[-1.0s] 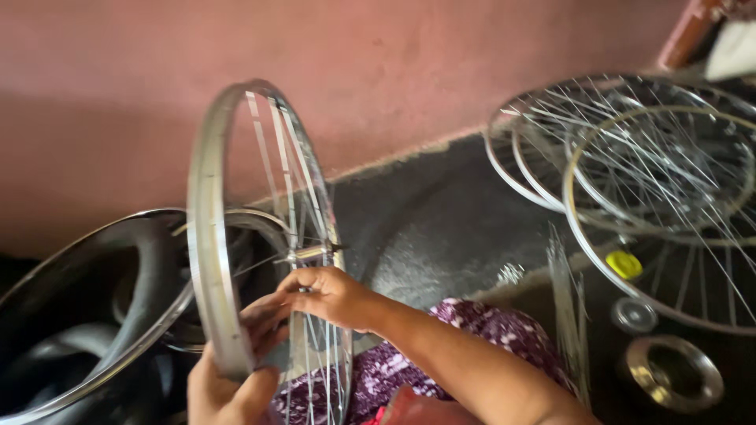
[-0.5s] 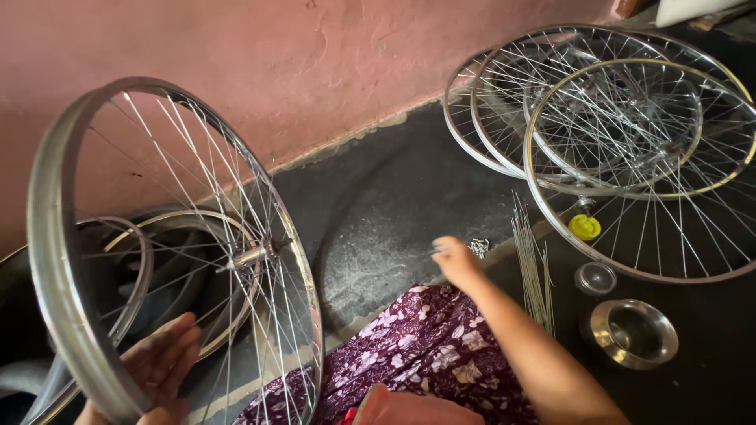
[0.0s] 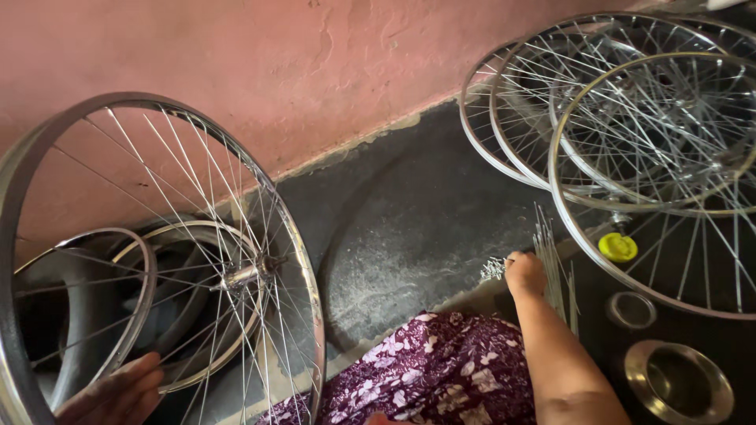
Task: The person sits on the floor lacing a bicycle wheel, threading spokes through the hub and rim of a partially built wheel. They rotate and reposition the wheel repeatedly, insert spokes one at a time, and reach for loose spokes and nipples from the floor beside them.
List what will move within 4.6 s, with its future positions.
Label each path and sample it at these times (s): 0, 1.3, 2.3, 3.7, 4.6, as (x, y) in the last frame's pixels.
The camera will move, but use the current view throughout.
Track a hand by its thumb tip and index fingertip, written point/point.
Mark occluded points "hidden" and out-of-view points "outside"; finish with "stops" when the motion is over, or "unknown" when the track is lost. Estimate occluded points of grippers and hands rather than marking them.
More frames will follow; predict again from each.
partially laced silver bicycle wheel: (177, 283) (260, 289) (277, 300) (243, 332) (245, 328)
left hand: (84, 374)/(145, 358) (361, 354)/(341, 337) (353, 369)/(353, 369) (339, 374)/(355, 357) (345, 366)/(357, 353)
right hand: (502, 249)/(508, 248) outside outside (342, 411)/(331, 409) (338, 416)/(328, 406)

